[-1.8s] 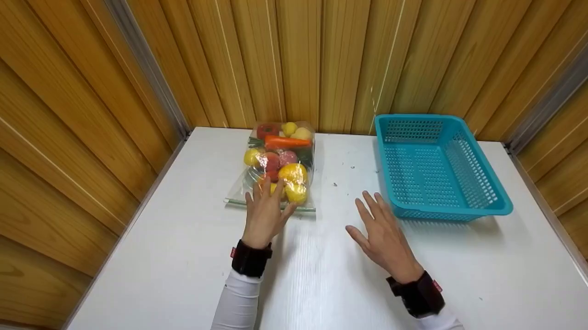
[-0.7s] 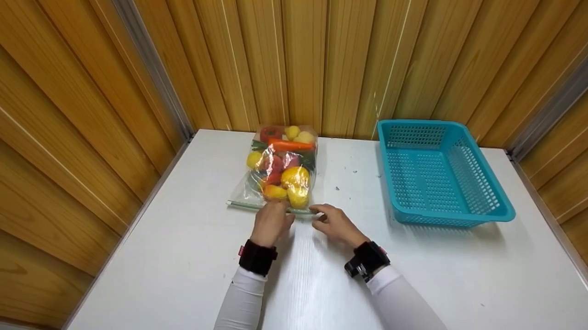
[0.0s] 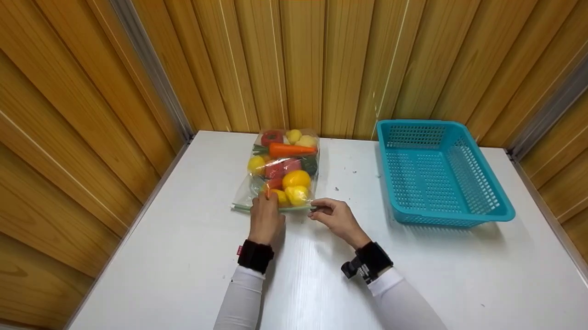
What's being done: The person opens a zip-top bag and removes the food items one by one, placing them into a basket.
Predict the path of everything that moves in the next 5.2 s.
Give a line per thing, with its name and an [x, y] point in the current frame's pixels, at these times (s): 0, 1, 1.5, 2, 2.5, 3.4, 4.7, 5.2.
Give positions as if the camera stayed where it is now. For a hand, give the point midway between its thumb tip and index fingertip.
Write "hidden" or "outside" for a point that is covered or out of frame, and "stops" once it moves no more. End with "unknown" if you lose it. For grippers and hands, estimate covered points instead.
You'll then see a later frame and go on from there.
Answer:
clear zip-top bag of produce: [283, 171] [294, 169] [296, 175] [295, 175] [298, 177] [300, 181] [309, 185] [309, 185]
yellow pear: [297, 195] [319, 188] [327, 195] hidden hidden [322, 207] [352, 220] [353, 220]
red and yellow mango: [277, 197] [294, 186] [304, 192] [303, 193] [309, 193] hidden hidden hidden
left hand: [282, 209] [283, 198] [299, 202] [299, 203] [300, 204] [304, 203] [310, 213] [311, 213]
right hand: [317, 212] [349, 202] [327, 208] [327, 204] [337, 198] [340, 208] [298, 200] [300, 199]

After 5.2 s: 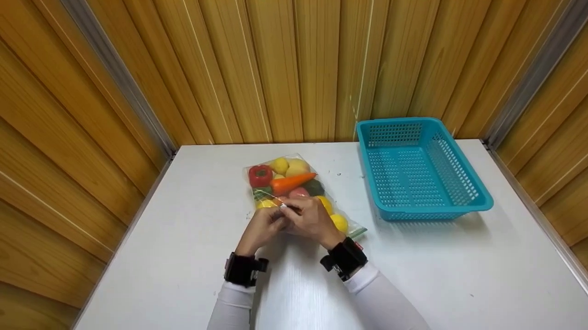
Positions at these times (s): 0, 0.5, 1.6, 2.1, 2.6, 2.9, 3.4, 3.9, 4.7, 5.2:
left hand: [297, 220] [299, 220] [296, 221] [299, 218] [297, 217] [291, 215] [291, 213] [285, 214] [285, 212] [281, 211]
right hand: [285, 208] [289, 211] [293, 213] [294, 211] [294, 213] [299, 217] [301, 216] [303, 219] [314, 224] [318, 223]

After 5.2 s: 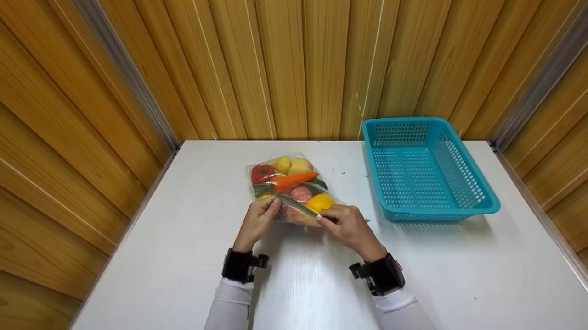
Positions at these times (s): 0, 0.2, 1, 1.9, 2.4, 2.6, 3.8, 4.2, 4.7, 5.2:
left hand: [284, 209] [282, 209] [284, 207] [282, 205] [281, 204] [280, 204] [276, 201] [273, 201] [267, 200] [264, 198]
right hand: [322, 222] [322, 222] [330, 222] [337, 222] [340, 220] [341, 220] [347, 219] [350, 218] [355, 218] [360, 216]

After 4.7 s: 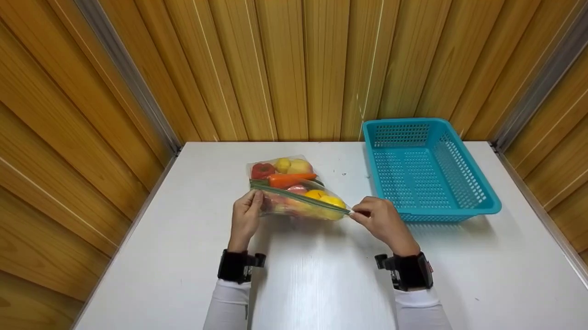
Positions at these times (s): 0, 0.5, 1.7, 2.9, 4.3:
clear zip-top bag of produce: [292, 189] [293, 189] [293, 192] [299, 203] [298, 202]
yellow pear: [333, 206] [331, 205] [330, 206] [336, 224] [335, 226]
red and yellow mango: [303, 207] [303, 205] [305, 205] [313, 221] [306, 222]
left hand: [268, 200] [265, 199] [277, 202] [300, 209] [296, 213]
right hand: [355, 218] [361, 216] [356, 214] [367, 226] [341, 235]

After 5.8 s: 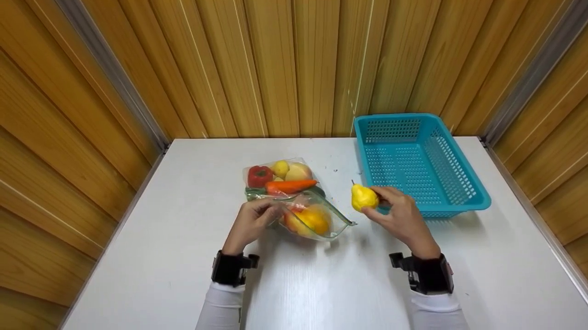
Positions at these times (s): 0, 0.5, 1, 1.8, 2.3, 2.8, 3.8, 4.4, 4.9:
yellow pear: [364, 197] [390, 185] [392, 189] [399, 198] [430, 187] stops
red and yellow mango: [298, 221] [298, 221] [298, 221] [298, 221] [298, 221] [298, 221] [299, 224] [301, 223] [320, 213]
right hand: [371, 202] [398, 189] [400, 193] [397, 194] [365, 197] [318, 222] [303, 228] [307, 227] [328, 216]

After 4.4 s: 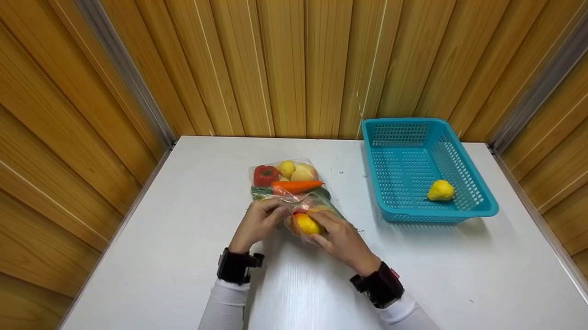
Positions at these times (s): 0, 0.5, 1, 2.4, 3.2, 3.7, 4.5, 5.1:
red and yellow mango: [307, 223] [326, 213] [368, 191] [402, 199] stops
right hand: [312, 228] [334, 218] [378, 195] [406, 197] [345, 210] [322, 223] [292, 220] [290, 217]

